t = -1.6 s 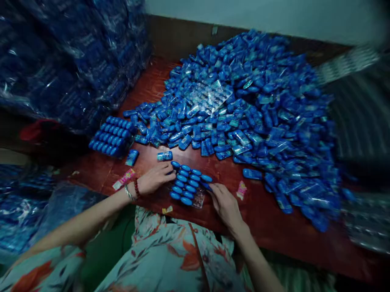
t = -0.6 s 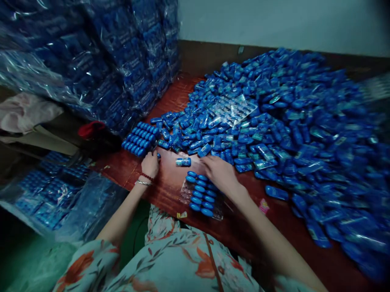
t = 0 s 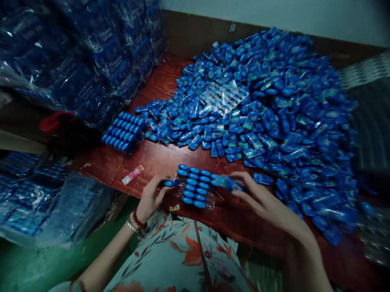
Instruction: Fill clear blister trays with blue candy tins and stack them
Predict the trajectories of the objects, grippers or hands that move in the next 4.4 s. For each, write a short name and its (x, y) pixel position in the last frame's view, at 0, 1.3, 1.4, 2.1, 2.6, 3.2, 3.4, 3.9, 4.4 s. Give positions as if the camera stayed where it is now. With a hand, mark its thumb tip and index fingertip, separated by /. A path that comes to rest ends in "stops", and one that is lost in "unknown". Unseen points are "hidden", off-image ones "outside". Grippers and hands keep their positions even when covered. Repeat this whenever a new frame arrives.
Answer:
blue candy tin: (170, 183) (180, 180) stops
blue candy tin: (226, 183) (215, 187) stops
blue candy tin: hidden hidden hidden (179, 160) (170, 158) (170, 189) (177, 187) stops
blue candy tin: hidden hidden hidden hidden (233, 159) (212, 195) (214, 194) stops
blue candy tin: hidden hidden hidden (213, 156) (208, 167) (208, 167) (208, 167) (208, 167) (213, 164)
left hand: (168, 184)/(169, 179) (178, 148)/(179, 145) (187, 143)/(187, 140) (174, 160)/(179, 152) (170, 161)/(168, 156) (170, 192)/(168, 181) (171, 192)/(180, 186) (170, 187)/(177, 178) (166, 152)/(164, 152)
right hand: (234, 188)/(226, 176) (231, 201)/(226, 200) (242, 204)/(237, 204) (221, 157)/(217, 149) (231, 168)/(234, 157) (222, 201)/(211, 194) (219, 200)/(209, 195) (220, 191)/(215, 181) (214, 167)/(212, 158)

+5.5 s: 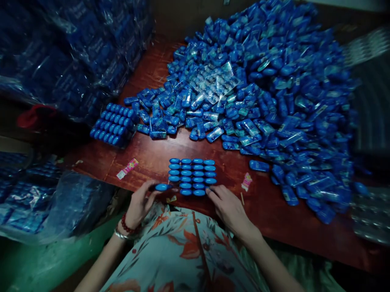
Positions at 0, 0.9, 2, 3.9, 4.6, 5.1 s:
clear blister tray: (192, 177) (192, 177) (192, 177) (88, 117) (92, 116) (92, 116)
blue candy tin: (162, 187) (173, 181) (173, 182) hidden hidden hidden
blue candy tin: (158, 135) (158, 135) (157, 192) hidden hidden hidden
left hand: (158, 189)/(158, 183) (168, 189)/(178, 181) (153, 196)/(152, 191) (88, 133)/(79, 123) (146, 161)/(130, 151) (152, 150)/(138, 140)
right hand: (218, 198)/(205, 190) (212, 194)/(203, 187) (227, 173)/(235, 167) (102, 87)/(104, 93) (126, 105)/(125, 97) (159, 125)/(155, 120)

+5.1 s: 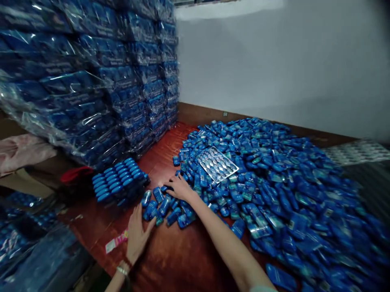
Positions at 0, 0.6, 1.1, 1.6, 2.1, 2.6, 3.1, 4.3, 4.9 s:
clear blister tray: (218, 165) (218, 165) (213, 166) (195, 281) (206, 272) outside stops
blue candy tin: hidden (166, 193) (166, 193) (166, 193) (166, 193) (168, 197) (170, 234) (190, 255) (189, 253)
left hand: (152, 218)/(142, 203) (173, 212)/(169, 197) (187, 241)/(178, 209) (191, 248)/(185, 211) (186, 222)/(188, 203) (172, 201)/(169, 197) (169, 238)/(168, 222) (186, 259)/(191, 250) (186, 250)/(189, 241)
right hand: (166, 191)/(164, 185) (216, 212)/(210, 207) (221, 171)/(230, 164) outside/(221, 284) (220, 269)/(222, 251) (204, 247)/(200, 240) (172, 193)/(168, 186) (220, 274)/(223, 267) (219, 276)/(222, 261)

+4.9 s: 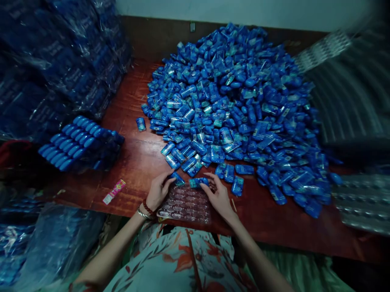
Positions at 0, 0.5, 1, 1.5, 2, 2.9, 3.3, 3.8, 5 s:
blue candy tin: (177, 179) (175, 184) (167, 183) (181, 185) (181, 184) stops
blue candy tin: (199, 182) (201, 187) (196, 193) (191, 188) (192, 195) (194, 185) stops
blue candy tin: hidden hidden hidden hidden hidden (166, 168) (172, 204) (186, 194) (182, 187)
blue candy tin: hidden hidden hidden hidden hidden (186, 165) (212, 197) (199, 192) (192, 191)
left hand: (175, 178)/(176, 171) (171, 185)/(176, 179) (166, 189)/(168, 181) (174, 196)/(184, 184) (175, 203)/(189, 194) (168, 167)/(168, 165) (172, 204)/(170, 196) (177, 193)/(186, 186) (166, 164)/(162, 161)
right hand: (203, 183)/(204, 175) (205, 187)/(204, 178) (200, 200)/(197, 188) (197, 194)/(195, 186) (194, 197)/(187, 193) (190, 164)/(186, 160) (216, 199)/(212, 191) (200, 194)/(193, 189) (203, 173)/(196, 167)

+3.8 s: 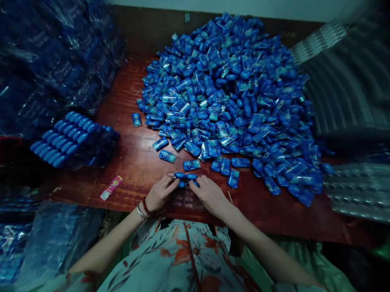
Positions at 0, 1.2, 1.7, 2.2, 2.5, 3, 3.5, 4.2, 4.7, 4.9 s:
blue candy tin: (181, 184) (176, 177) stops
blue candy tin: (194, 183) (187, 181) stops
blue candy tin: (168, 157) (161, 157) (166, 184) (179, 189) (179, 186) (178, 179) stops
blue candy tin: (192, 165) (195, 164) (186, 188) (189, 189) (193, 184) (202, 175) stops
blue candy tin: hidden hidden hidden hidden hidden hidden (156, 180) (176, 189) (176, 187) hidden
blue candy tin: hidden hidden hidden hidden hidden (217, 167) (194, 195) (198, 188) (190, 188) hidden
left hand: (174, 187)/(182, 180) (163, 159)/(159, 157) (160, 189)/(167, 178) (174, 197)/(181, 192) (175, 196)/(185, 190) (196, 154)/(200, 151) (155, 183)/(152, 178) (172, 199)/(179, 189) (165, 200)/(179, 191) (170, 195)/(181, 191)
right hand: (197, 187)/(190, 183) (199, 167)/(193, 162) (195, 193)/(187, 185) (189, 190)/(183, 185) (194, 193)/(187, 185) (214, 157)/(212, 147) (198, 202)/(194, 194) (206, 192)/(198, 185) (194, 192)/(187, 187) (187, 192)/(182, 188)

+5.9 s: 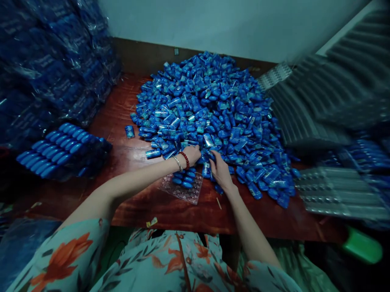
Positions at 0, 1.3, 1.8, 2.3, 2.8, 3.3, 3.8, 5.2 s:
blue candy tin: (211, 157) (190, 193) (183, 192) stops
blue candy tin: hidden hidden hidden hidden (228, 188) (169, 196) (174, 200) (173, 194)
blue candy tin: hidden (222, 185) (222, 185) (225, 187) (242, 199) (181, 199) (182, 201) (185, 197)
blue candy tin: hidden hidden hidden hidden (205, 170) (205, 170) (205, 170) (220, 174)
left hand: (196, 163)/(197, 155) (172, 192)/(177, 189) (169, 194)/(169, 184) (217, 176)/(220, 168) (222, 186)/(222, 185) (158, 204)/(167, 194) (169, 207)/(176, 201) (174, 153)/(172, 148)
right hand: (210, 160)/(209, 151) (190, 198)/(185, 189) (232, 193)/(227, 188) (223, 193)/(221, 181) (246, 201)/(251, 197) (189, 210)/(180, 201) (181, 207)/(176, 206) (219, 178)/(221, 170)

